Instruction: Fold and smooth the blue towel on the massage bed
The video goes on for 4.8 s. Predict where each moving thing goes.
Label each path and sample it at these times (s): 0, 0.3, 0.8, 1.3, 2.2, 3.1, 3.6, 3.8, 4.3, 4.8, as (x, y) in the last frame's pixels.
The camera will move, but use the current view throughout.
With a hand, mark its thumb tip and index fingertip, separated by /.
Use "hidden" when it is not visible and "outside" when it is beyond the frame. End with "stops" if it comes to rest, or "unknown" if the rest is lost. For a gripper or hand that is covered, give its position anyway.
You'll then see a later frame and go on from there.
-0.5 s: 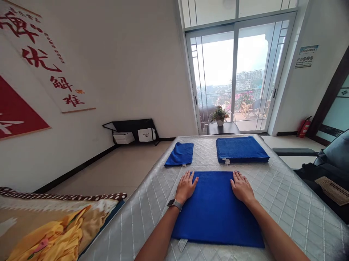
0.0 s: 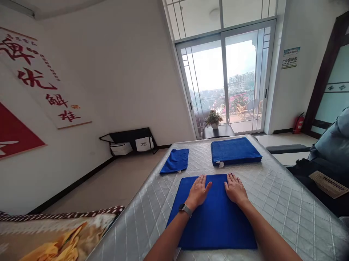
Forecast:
left hand: (211, 185)/(207, 176) (232, 188)/(229, 178) (203, 187)/(202, 178) (193, 186)/(192, 178) (196, 185)/(194, 178) (195, 185)/(192, 178) (194, 181)/(186, 178) (206, 180)/(199, 175) (234, 180)/(232, 175) (209, 183)/(206, 176)

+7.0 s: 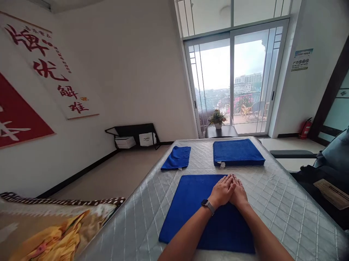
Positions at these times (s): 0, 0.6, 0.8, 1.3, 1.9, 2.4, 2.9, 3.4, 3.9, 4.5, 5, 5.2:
left hand: (235, 186)/(234, 178) (201, 186)/(198, 178) (194, 189)/(191, 179) (193, 188)/(190, 179) (193, 189)/(190, 179) (193, 189)/(190, 180) (206, 200)/(206, 188) (220, 211)/(219, 195) (185, 209)/(182, 194) (184, 210)/(181, 195) (185, 214)/(183, 198) (210, 243)/(209, 215)
right hand: (229, 188)/(229, 177) (225, 184)/(229, 176) (225, 185)/(230, 176) (225, 184)/(230, 175) (224, 191)/(230, 180) (224, 202)/(231, 190) (224, 202)/(230, 190) (224, 203)/(230, 190) (224, 202)/(230, 190) (227, 209)/(231, 196) (228, 226)/(234, 209) (229, 229)/(234, 210)

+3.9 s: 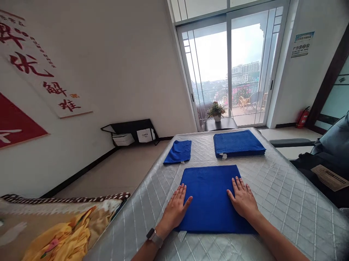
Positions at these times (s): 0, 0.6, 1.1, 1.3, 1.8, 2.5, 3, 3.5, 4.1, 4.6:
left hand: (190, 199)/(186, 186) (190, 200)/(186, 187) (192, 204)/(188, 189) (217, 228)/(215, 203) (221, 238)/(219, 211) (193, 241)/(186, 215) (189, 237)/(179, 215) (227, 218)/(222, 194) (200, 190)/(195, 178) (191, 190)/(185, 180)
right hand: (228, 191)/(233, 179) (231, 197)/(234, 185) (233, 212)/(238, 196) (234, 214)/(237, 198) (236, 217)/(237, 200) (237, 218)/(237, 201) (230, 187)/(233, 177) stops

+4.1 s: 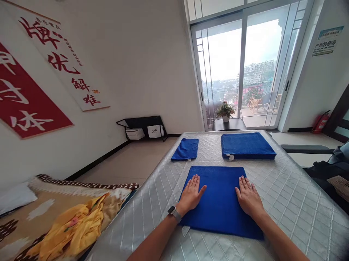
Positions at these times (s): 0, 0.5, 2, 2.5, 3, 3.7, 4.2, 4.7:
left hand: (205, 189)/(201, 177) (196, 188)/(191, 177) (241, 182)/(236, 171) (202, 176)/(199, 168) (200, 175)/(196, 167) (196, 172)/(193, 166) (195, 228)/(197, 216) (192, 230)/(193, 215)
right hand: (237, 189)/(240, 179) (237, 191)/(240, 180) (237, 179)/(237, 170) (235, 178)/(238, 169) (236, 177)/(239, 169) (250, 230)/(244, 227) (260, 236)/(253, 237) (264, 241)/(254, 241)

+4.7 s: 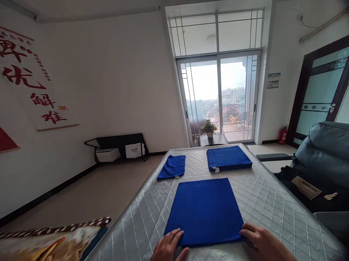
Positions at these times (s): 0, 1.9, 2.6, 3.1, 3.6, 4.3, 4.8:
blue towel, neatly folded: (203, 210) (245, 213) (227, 149) (228, 156) stops
left hand: (184, 248)/(184, 233) (195, 178)/(198, 176) (212, 157)/(212, 158) (212, 166)/(212, 168) (219, 170)/(219, 163) (186, 173)/(183, 171) (179, 161)/(179, 164)
right hand: (248, 238)/(240, 240) (273, 164)/(268, 163) (250, 152)/(247, 151) (251, 164)/(249, 163) (243, 166)/(240, 159) (243, 168)/(241, 161) (244, 168)/(242, 161)

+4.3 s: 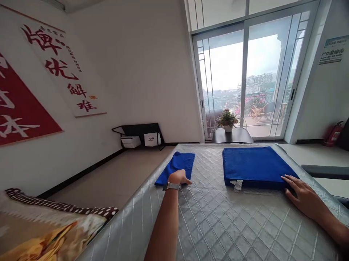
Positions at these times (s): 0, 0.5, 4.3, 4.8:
blue towel, slightly wrinkled: (178, 166) (178, 167) outside outside
left hand: (192, 184)/(189, 179) (184, 166)/(184, 170) (154, 220)/(159, 214) (153, 209)/(158, 203)

